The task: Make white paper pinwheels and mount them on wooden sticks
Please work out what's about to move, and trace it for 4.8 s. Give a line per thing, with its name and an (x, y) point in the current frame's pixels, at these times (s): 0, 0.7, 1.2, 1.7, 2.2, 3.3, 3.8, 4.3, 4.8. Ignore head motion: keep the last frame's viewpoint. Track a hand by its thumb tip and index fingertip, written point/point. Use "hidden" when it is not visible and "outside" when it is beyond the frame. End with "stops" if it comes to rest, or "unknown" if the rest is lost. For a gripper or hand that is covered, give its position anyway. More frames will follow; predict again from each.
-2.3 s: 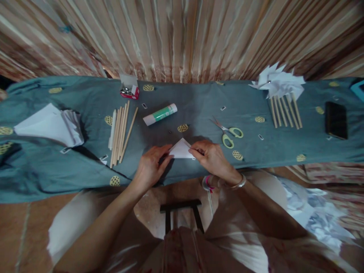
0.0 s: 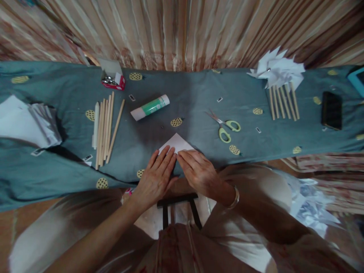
white paper square: (176, 144) (177, 144) (177, 145) (177, 146) (176, 147) (175, 155) (171, 154) (170, 153) (165, 152)
left hand: (177, 175)/(180, 154) (177, 176)/(179, 154) (174, 174)/(175, 154) (155, 169)/(157, 158) (158, 161)/(159, 144) (163, 167)/(172, 163) (162, 169)/(165, 168) (159, 164)/(158, 167) (168, 179)/(181, 169)
right hand: (183, 166)/(174, 158) (184, 165)/(175, 156) (188, 163)/(181, 155) (202, 160)/(196, 156) (189, 155)/(187, 148) (191, 161)/(178, 155) (186, 156)/(183, 157) (182, 150)/(184, 154) (179, 153)/(181, 157)

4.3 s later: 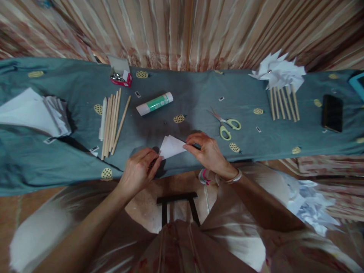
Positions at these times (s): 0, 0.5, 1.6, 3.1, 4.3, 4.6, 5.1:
white paper square: (172, 147) (167, 146) (169, 147) (169, 146) (170, 150) (170, 150) (164, 143)
left hand: (161, 157)/(160, 160) (170, 172)/(182, 162) (173, 174)/(177, 157) (167, 173)/(173, 156) (146, 177)/(152, 162) (148, 170)/(151, 155) (154, 139)/(155, 136)
right hand: (184, 145)/(185, 149) (181, 147)/(182, 151) (182, 147)/(184, 151) (179, 162)/(173, 160) (198, 156)/(187, 153) (183, 154)/(180, 145) (179, 145)/(174, 147)

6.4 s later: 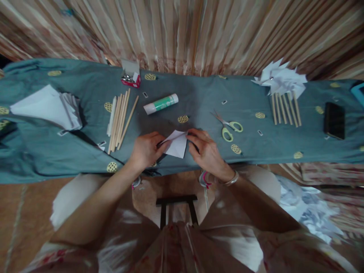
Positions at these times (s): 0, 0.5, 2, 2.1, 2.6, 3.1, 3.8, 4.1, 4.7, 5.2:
white paper square: (176, 143) (178, 146) (178, 148) (177, 148) (178, 149) (177, 147) (168, 132) (160, 124) (148, 112) (155, 117)
green-handled scissors: (226, 126) (226, 126) (226, 126) (226, 126) (226, 126) (226, 126) (226, 126) (220, 125) (187, 145) (185, 145)
left hand: (169, 142)/(163, 147) (168, 146)/(167, 148) (170, 145)/(167, 149) (171, 146)/(167, 150) (172, 147)/(166, 151) (171, 146)/(165, 150) (169, 133)/(163, 134) (159, 127)/(155, 126) (145, 117)/(143, 114) (152, 120)/(150, 118)
right hand: (190, 143)/(182, 138) (190, 144)/(183, 138) (195, 156)/(188, 157) (194, 147)/(192, 142) (189, 137)/(187, 133) (194, 134)/(189, 133) (228, 131)/(229, 125) (222, 130)/(222, 126) (186, 156)/(180, 146) (184, 155)/(179, 148)

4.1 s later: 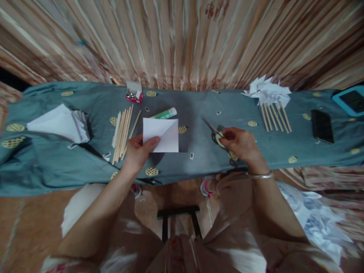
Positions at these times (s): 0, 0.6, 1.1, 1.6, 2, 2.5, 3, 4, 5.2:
white paper square: (161, 135) (150, 125) (156, 129) (159, 130) (159, 130) (159, 130) (159, 131) (163, 134) (163, 134)
green-handled scissors: (217, 134) (186, 153) (184, 153) stops
left hand: (160, 138)/(157, 137) (148, 129)/(146, 127) (154, 132)/(152, 130) (156, 133)/(154, 131) (157, 134)/(155, 131) (157, 134)/(154, 132) (158, 134)/(156, 133) (162, 137)/(160, 135) (162, 137)/(160, 136)
right hand: (218, 139)/(219, 135) (186, 164)/(180, 155) (184, 163)/(179, 156) stops

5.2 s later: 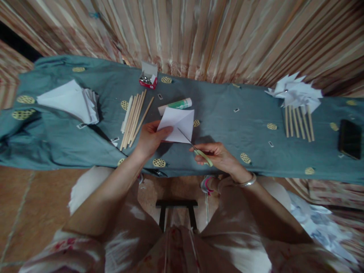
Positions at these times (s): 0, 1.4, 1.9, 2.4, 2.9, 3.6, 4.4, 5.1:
white paper square: (176, 125) (186, 130) (178, 123) (177, 122) (155, 106) (162, 111) stops
green-handled scissors: (196, 149) (207, 126) (200, 125) (198, 129) (185, 146) (183, 146) stops
left hand: (176, 128)/(172, 127) (178, 125)/(178, 127) (190, 135)/(183, 130) (183, 129)/(176, 129) (165, 114)/(156, 110) (171, 117)/(163, 115) (169, 122)/(161, 117) (170, 122)/(164, 120)
right hand: (194, 158)/(190, 152) (197, 134)/(200, 124) (186, 130)/(193, 122) (184, 135)/(190, 130) (177, 153)/(178, 152) (174, 159)/(178, 154) stops

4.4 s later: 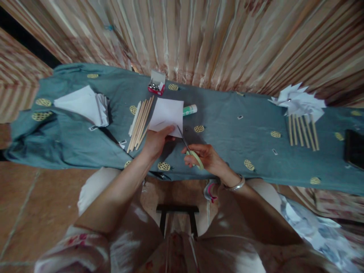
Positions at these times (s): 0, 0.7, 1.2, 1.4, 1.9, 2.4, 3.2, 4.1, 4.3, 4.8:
white paper square: (167, 117) (169, 117) (171, 117) (173, 118) (174, 119) (174, 119) (175, 120) (174, 120) (169, 115) (171, 116)
green-handled scissors: (189, 149) (188, 149) (188, 148) (189, 148) (189, 148) (189, 148) (189, 147) (189, 147) (190, 148) (210, 133)
left hand: (176, 126)/(168, 122) (177, 126)/(170, 125) (177, 127)/(170, 124) (179, 128)/(172, 126) (180, 129)/(173, 127) (180, 130)/(174, 127) (181, 131)/(175, 128) (180, 130)/(172, 125) (176, 126)/(167, 120) (178, 124)/(172, 123)
right hand: (180, 163)/(184, 157) (180, 163)/(184, 155) (180, 161)/(183, 155) (181, 161)/(184, 155) (180, 160)/(184, 155) (180, 159)/(184, 153) (180, 159)/(184, 155) (180, 160)/(185, 154) (182, 161)/(186, 156) (206, 136)/(201, 138)

